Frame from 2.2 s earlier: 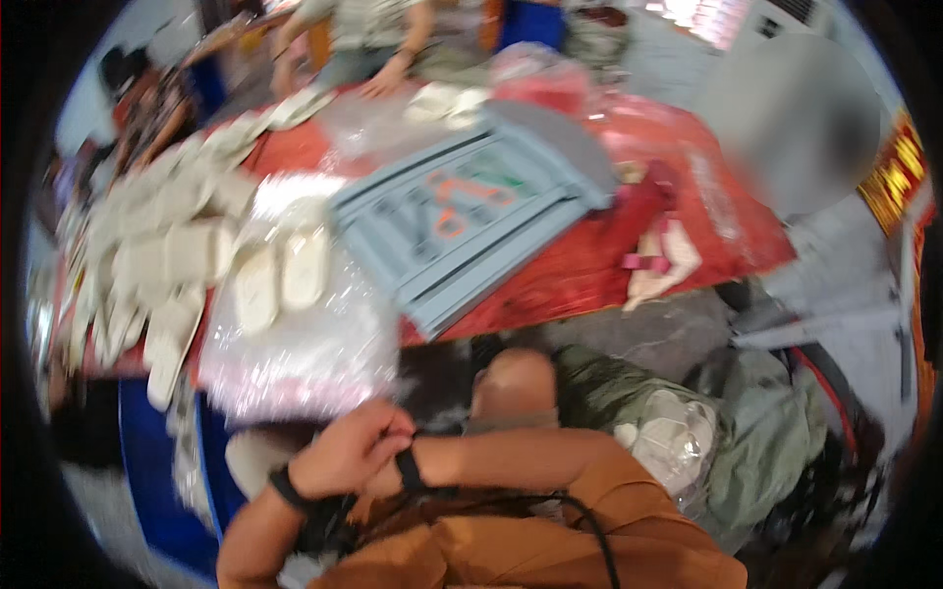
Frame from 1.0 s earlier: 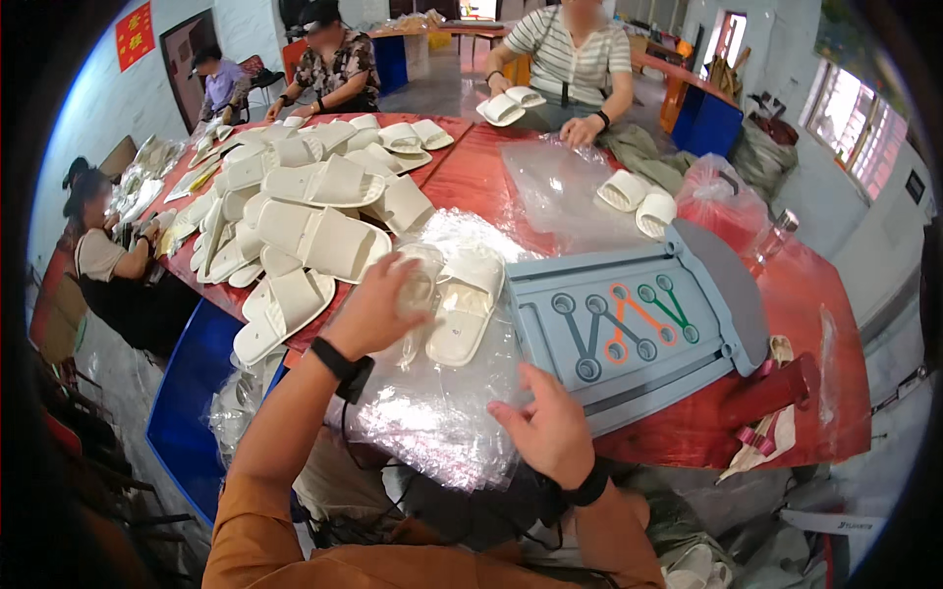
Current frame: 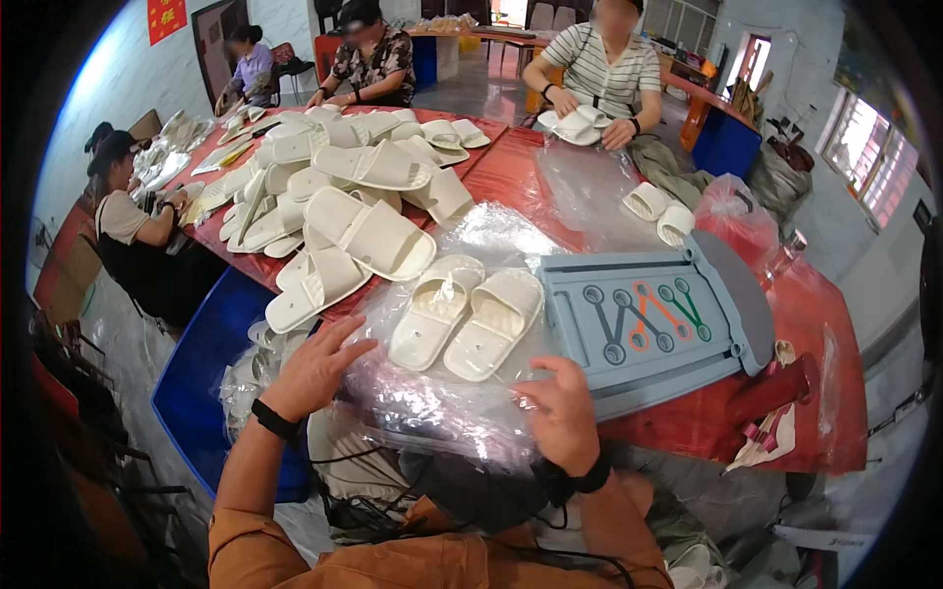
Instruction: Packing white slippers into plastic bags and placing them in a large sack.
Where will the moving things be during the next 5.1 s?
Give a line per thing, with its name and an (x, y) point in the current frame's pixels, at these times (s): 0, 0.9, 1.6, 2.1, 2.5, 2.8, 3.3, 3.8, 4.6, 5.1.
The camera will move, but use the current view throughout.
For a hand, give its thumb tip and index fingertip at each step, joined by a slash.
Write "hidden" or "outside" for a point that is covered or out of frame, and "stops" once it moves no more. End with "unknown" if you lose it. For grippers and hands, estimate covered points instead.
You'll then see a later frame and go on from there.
pair of white slippers in clear plastic bag: (466, 318) (477, 366) (477, 382) (465, 411) (475, 422) (691, 488) outside outside stops
large green woven sack: (693, 557) (693, 557) (693, 557) (693, 557) (693, 557) (693, 557) (663, 586) (659, 586) (638, 585) outside
left hand: (341, 367)/(372, 345) (370, 374)/(370, 376) (391, 406)/(400, 394) (393, 425)/(399, 410) (365, 425)/(356, 422) (530, 476)/(549, 441) (671, 553)/(672, 532) (679, 526)/(682, 515) (671, 522)/(673, 515) (679, 522)/(678, 520)
right hand: (524, 398)/(523, 384) (556, 406)/(548, 408) (566, 438)/(558, 440) (531, 454)/(534, 454) (485, 468)/(469, 480) (636, 546)/(653, 516) outside outside outside outside

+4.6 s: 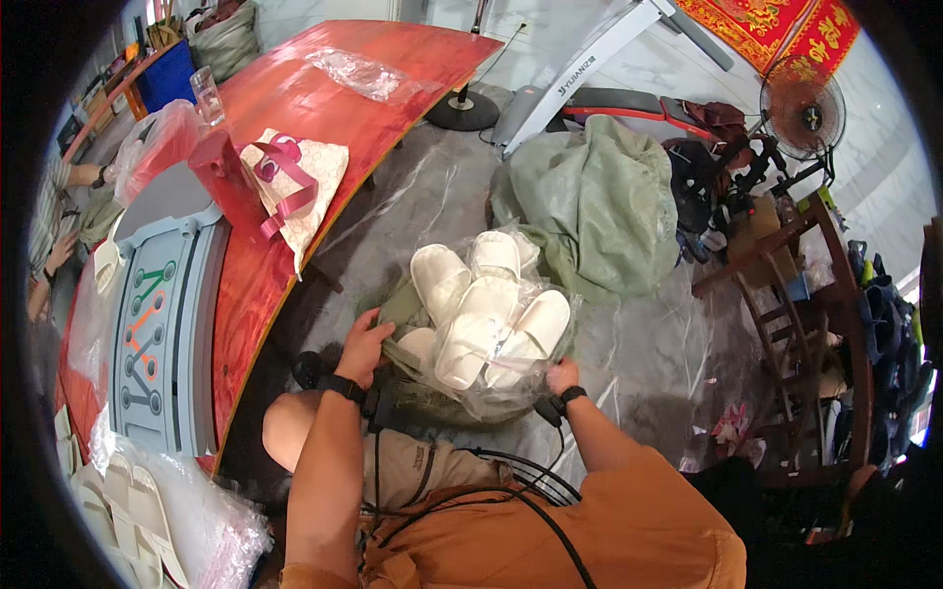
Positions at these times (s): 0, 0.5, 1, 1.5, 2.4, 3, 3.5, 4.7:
large green woven sack: (474, 353) (496, 345) (471, 347) (511, 299) (477, 300) (363, 379) stops
pair of white slippers: hidden hidden hidden hidden hidden hidden (128, 540) (148, 530)
left hand: (387, 322)/(386, 312) (392, 311)/(393, 308) (392, 328)/(394, 327) (373, 305)/(374, 290) (383, 300)/(375, 286) (362, 359)/(346, 330) (227, 563)/(213, 548) (169, 557)/(166, 544)
right hand: (546, 358)/(552, 355) (615, 357)/(620, 356) (535, 309)/(555, 298) (668, 214)/(661, 198) (614, 232)/(624, 202) (435, 354)/(426, 330) (241, 518)/(234, 515) (178, 525)/(185, 522)

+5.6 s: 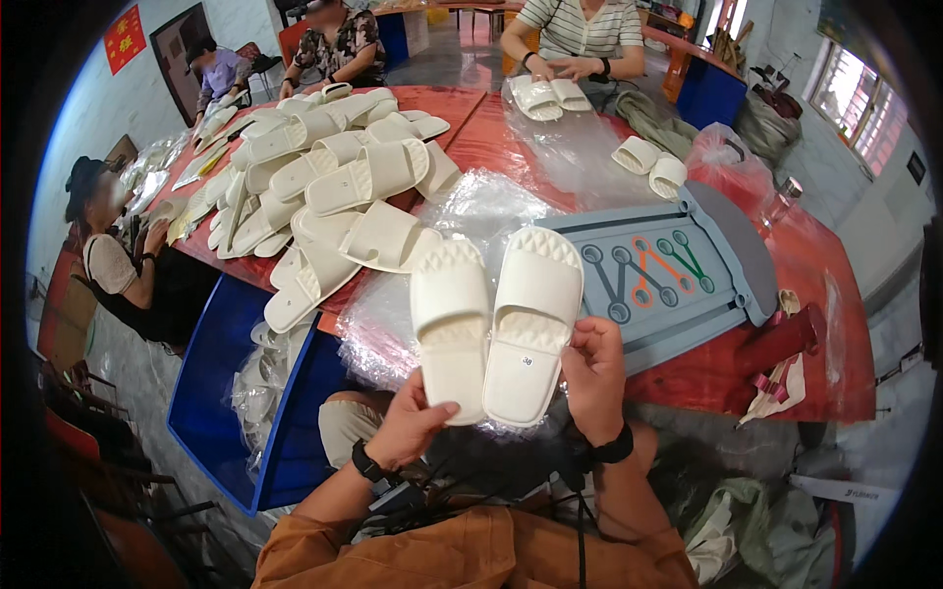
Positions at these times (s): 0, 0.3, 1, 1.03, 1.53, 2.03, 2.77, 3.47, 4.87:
pair of white slippers: (494, 327) (476, 365) (502, 374) (507, 376) (711, 397) (655, 396) (618, 378) (482, 444) (660, 463)
empty clear plastic bag: (449, 287) (449, 287) (449, 287) (449, 287) (480, 320) (471, 325) (456, 312) (464, 295) (494, 301)
left hand: (454, 402)/(452, 370) (486, 431)/(495, 398) (483, 440)/(491, 423) (485, 444)/(493, 426) (464, 350)/(434, 303) (430, 341)/(429, 301) (453, 323)/(452, 317) (473, 304)/(467, 299) (535, 338)/(539, 312)
right hand: (561, 352)/(573, 329) (542, 377)/(552, 359) (521, 380)/(525, 355) (527, 380)/(531, 356) (666, 387)/(660, 368) (661, 392)/(657, 375) (602, 393)/(596, 374) (501, 430)/(498, 403) (624, 444)/(616, 428)

